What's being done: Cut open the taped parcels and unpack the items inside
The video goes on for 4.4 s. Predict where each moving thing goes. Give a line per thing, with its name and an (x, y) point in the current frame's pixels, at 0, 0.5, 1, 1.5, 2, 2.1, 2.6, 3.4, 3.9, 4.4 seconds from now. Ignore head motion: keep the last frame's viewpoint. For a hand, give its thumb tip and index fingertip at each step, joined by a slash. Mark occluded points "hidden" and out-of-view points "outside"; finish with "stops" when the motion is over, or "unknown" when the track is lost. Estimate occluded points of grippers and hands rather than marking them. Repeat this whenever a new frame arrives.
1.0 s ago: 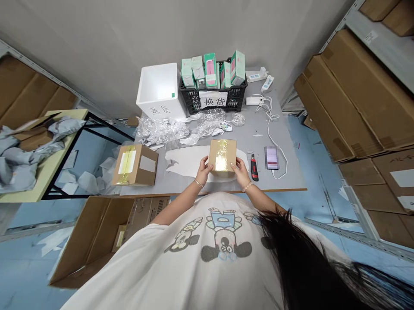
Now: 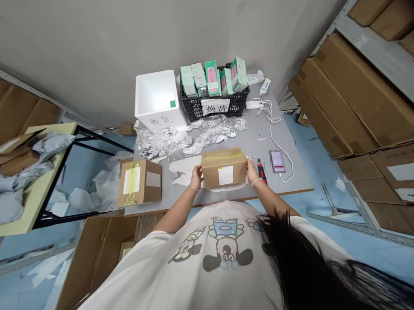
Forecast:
oblong taped cardboard parcel: (224, 169) (231, 166) (232, 165) (232, 165) (233, 166) (233, 166) (233, 166) (232, 165) (244, 164) (247, 162)
red and black utility knife: (261, 171) (261, 168) (264, 171) (264, 169) (266, 168) (267, 169) (267, 170) (270, 178) (271, 174) (265, 162)
left hand: (196, 166)/(203, 167) (215, 172)/(208, 164) (253, 177)/(245, 154) (250, 177)/(246, 154) (250, 178)/(247, 153) (250, 179)/(247, 153) (249, 178)/(246, 152) (251, 175)/(244, 150) (256, 157)/(236, 142) (243, 156)/(234, 163)
right hand: (247, 159)/(242, 160) (255, 168)/(257, 166) (259, 171)/(261, 168) (252, 161)/(251, 165) (251, 163)/(251, 165) (252, 164)/(253, 167) (254, 165)/(253, 169) (260, 173)/(260, 176) (268, 166)/(264, 169) (259, 154)/(256, 157)

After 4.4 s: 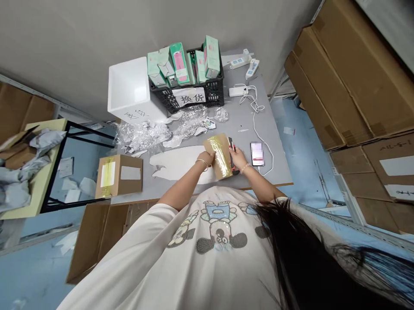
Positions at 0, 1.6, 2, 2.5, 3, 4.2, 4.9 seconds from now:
red and black utility knife: (233, 157) hidden hidden hidden hidden hidden (240, 189)
left hand: (215, 150)/(209, 157) (213, 156)/(210, 142) (213, 153)/(210, 142) (215, 155)/(211, 143) (215, 155)/(211, 143) (215, 155)/(211, 143) (211, 148)/(208, 138)
right hand: (230, 148)/(228, 151) (213, 155)/(216, 148) (214, 156)/(217, 154) (223, 166)/(224, 163) (228, 178)/(229, 174) (229, 179)/(229, 176) (238, 182)/(237, 183)

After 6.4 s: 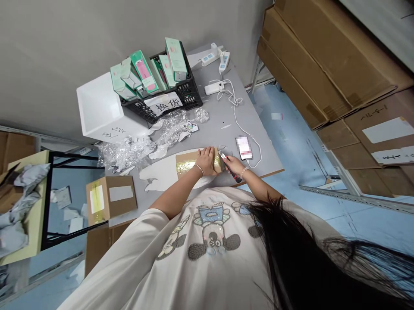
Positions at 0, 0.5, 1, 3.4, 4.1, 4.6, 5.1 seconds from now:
red and black utility knife: (232, 169) (234, 168) (235, 177) (217, 161) (234, 159) (224, 161) (226, 162)
left hand: (219, 175)/(215, 147) (219, 175)/(214, 147) (219, 174)/(214, 146) (177, 170)/(176, 170) (203, 170)/(194, 151) (211, 171)/(205, 144) unknown
right hand: (222, 158)/(223, 163) (221, 162)/(225, 166) (225, 172)/(229, 176) (209, 161)/(215, 159) (231, 164)/(233, 161) (217, 154)/(219, 160) (215, 157)/(219, 162)

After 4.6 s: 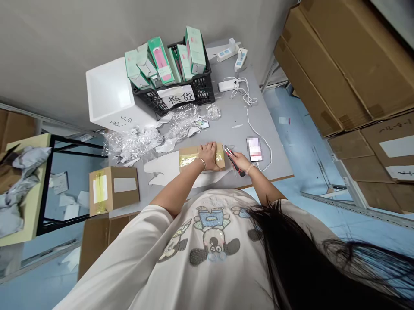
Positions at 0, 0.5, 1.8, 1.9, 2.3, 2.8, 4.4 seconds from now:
red and black utility knife: (235, 162) (237, 163) (247, 161) (236, 158) (193, 160) (190, 161) (223, 157)
right hand: (228, 154)/(230, 160) (226, 157)/(229, 162) (242, 159)/(241, 161) (231, 159)/(232, 160) (190, 162)/(194, 159) (192, 162)/(194, 160) (217, 146)/(218, 152)

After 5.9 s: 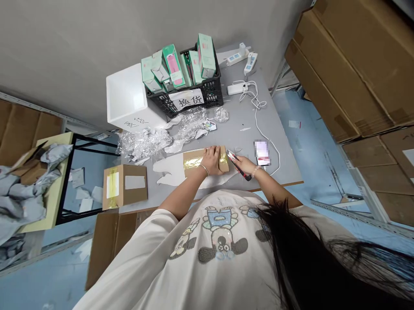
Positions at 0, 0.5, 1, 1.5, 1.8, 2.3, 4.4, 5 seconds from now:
left hand: (224, 174)/(220, 147) (224, 173)/(219, 145) (215, 161)/(212, 147) (205, 164)/(202, 149) (206, 162)/(203, 149) (207, 157)/(206, 151) (186, 166)/(185, 155) (182, 159)/(174, 151)
right hand: (230, 159)/(234, 164) (232, 169)/(236, 174) (247, 164)/(247, 161) (214, 178)/(209, 170) (212, 173)/(210, 170) (215, 174)/(211, 171) (216, 160)/(226, 148) (228, 146)/(233, 136)

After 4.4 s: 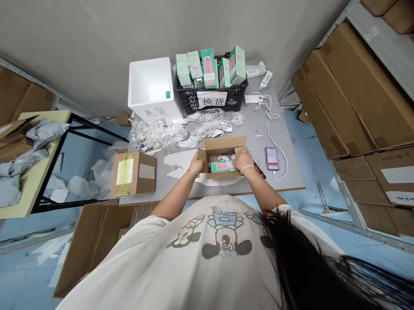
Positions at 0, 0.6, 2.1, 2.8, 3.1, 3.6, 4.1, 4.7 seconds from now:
oblong taped cardboard parcel: (224, 160) (225, 153) (224, 156) (222, 140) stops
green and white product box: (222, 166) (222, 166) (211, 145) (224, 164) (224, 170) (224, 173) stops
left hand: (205, 161)/(205, 151) (203, 153)/(195, 145) (216, 172)/(208, 166) (214, 155)/(209, 149) (211, 155)/(213, 151) (226, 182)/(226, 163) (223, 178)/(224, 164) (218, 174)/(219, 169)
right hand: (235, 159)/(244, 150) (250, 147)/(254, 139) (222, 156)/(220, 149) (230, 177)/(234, 168) (226, 180)/(228, 169) (227, 180)/(228, 162) (226, 180)/(228, 167) (227, 167)/(227, 167)

